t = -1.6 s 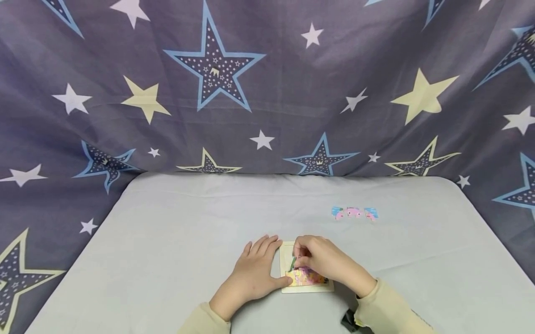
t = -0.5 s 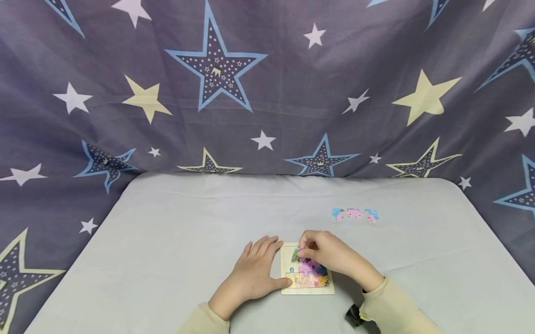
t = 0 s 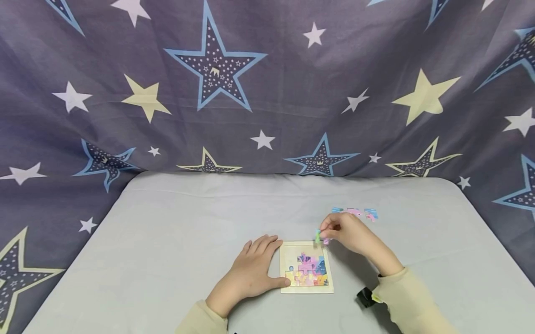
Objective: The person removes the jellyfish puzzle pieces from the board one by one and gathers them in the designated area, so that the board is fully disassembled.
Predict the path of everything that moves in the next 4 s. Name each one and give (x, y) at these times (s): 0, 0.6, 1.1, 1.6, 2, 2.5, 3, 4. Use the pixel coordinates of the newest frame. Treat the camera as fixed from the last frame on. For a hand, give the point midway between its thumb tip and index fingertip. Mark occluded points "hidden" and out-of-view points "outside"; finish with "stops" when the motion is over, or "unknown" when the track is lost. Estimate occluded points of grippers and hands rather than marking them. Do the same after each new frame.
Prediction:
green and pink puzzle piece: (320, 238) (339, 228) stops
right hand: (315, 233) (335, 225) (333, 225) (331, 222) (313, 233) (298, 259) (298, 264) (301, 259)

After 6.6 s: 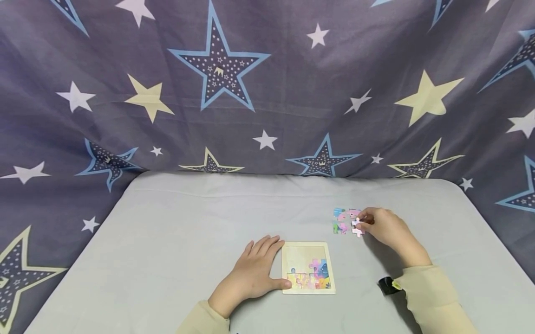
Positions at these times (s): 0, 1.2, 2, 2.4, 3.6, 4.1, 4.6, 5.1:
pink and blue puzzle piece: (319, 265) (319, 265) (318, 265) (318, 265) (324, 252) (346, 238) (365, 230) (375, 227)
right hand: (351, 223) (318, 247) (312, 264) (312, 265) (317, 256) (339, 240) (358, 229) (369, 224)

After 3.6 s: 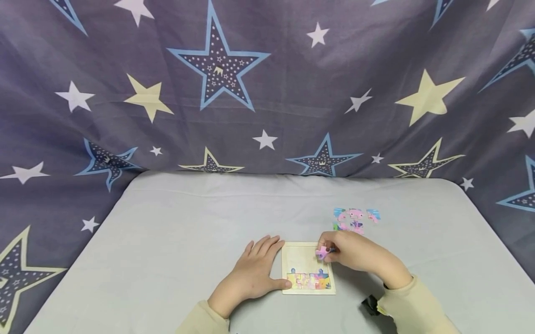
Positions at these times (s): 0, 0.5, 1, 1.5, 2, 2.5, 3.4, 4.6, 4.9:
pink and blue puzzle piece: (324, 252) (346, 238) (366, 230) (376, 227) stops
right hand: (317, 256) (339, 240) (359, 229) (369, 224) (371, 225) (367, 220) (315, 238) (290, 273) (290, 273)

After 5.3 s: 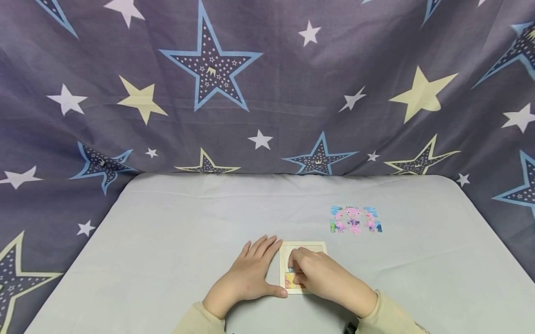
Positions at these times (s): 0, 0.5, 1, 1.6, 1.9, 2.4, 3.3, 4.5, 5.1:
yellow corner puzzle piece: (290, 279) (291, 279) (293, 278) (315, 254) (327, 243) (338, 238) (340, 243) stops
right hand: (288, 272) (286, 274) (288, 272) (310, 246) (322, 235) (332, 230) (332, 234) (326, 236) (301, 260)

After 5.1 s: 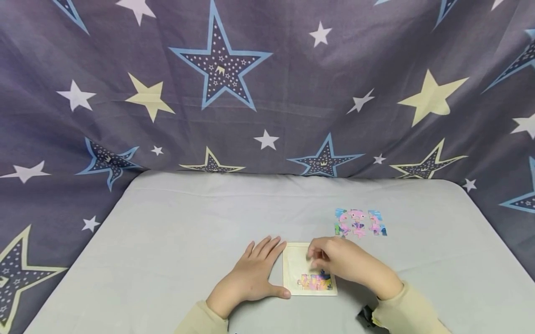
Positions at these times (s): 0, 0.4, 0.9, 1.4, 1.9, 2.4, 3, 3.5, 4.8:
pink and orange puzzle piece: (309, 282) (309, 282) (307, 282) (306, 281) (307, 279) (308, 274) (327, 256) (348, 243) (364, 243)
right hand: (306, 261) (301, 273) (303, 280) (304, 279) (301, 280) (302, 275) (320, 258) (339, 242) (356, 241)

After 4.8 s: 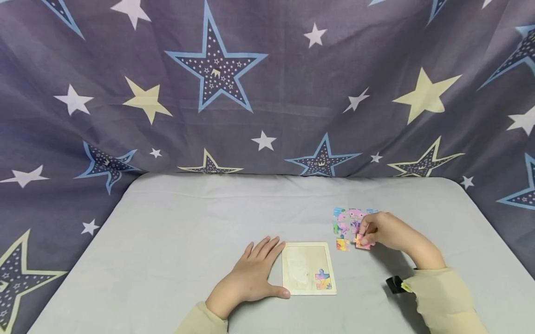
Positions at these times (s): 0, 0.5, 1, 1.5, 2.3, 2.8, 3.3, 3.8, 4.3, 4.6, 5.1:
multicolored corner puzzle piece: (324, 281) (324, 281) (324, 281) (324, 281) (324, 281) (322, 282) (323, 282) (322, 281) (324, 280) (328, 277) (341, 260)
right hand: (354, 240) (354, 241) (352, 237) (332, 243) (315, 270) (316, 278) (317, 281) (317, 282) (320, 283) (323, 280) (336, 263)

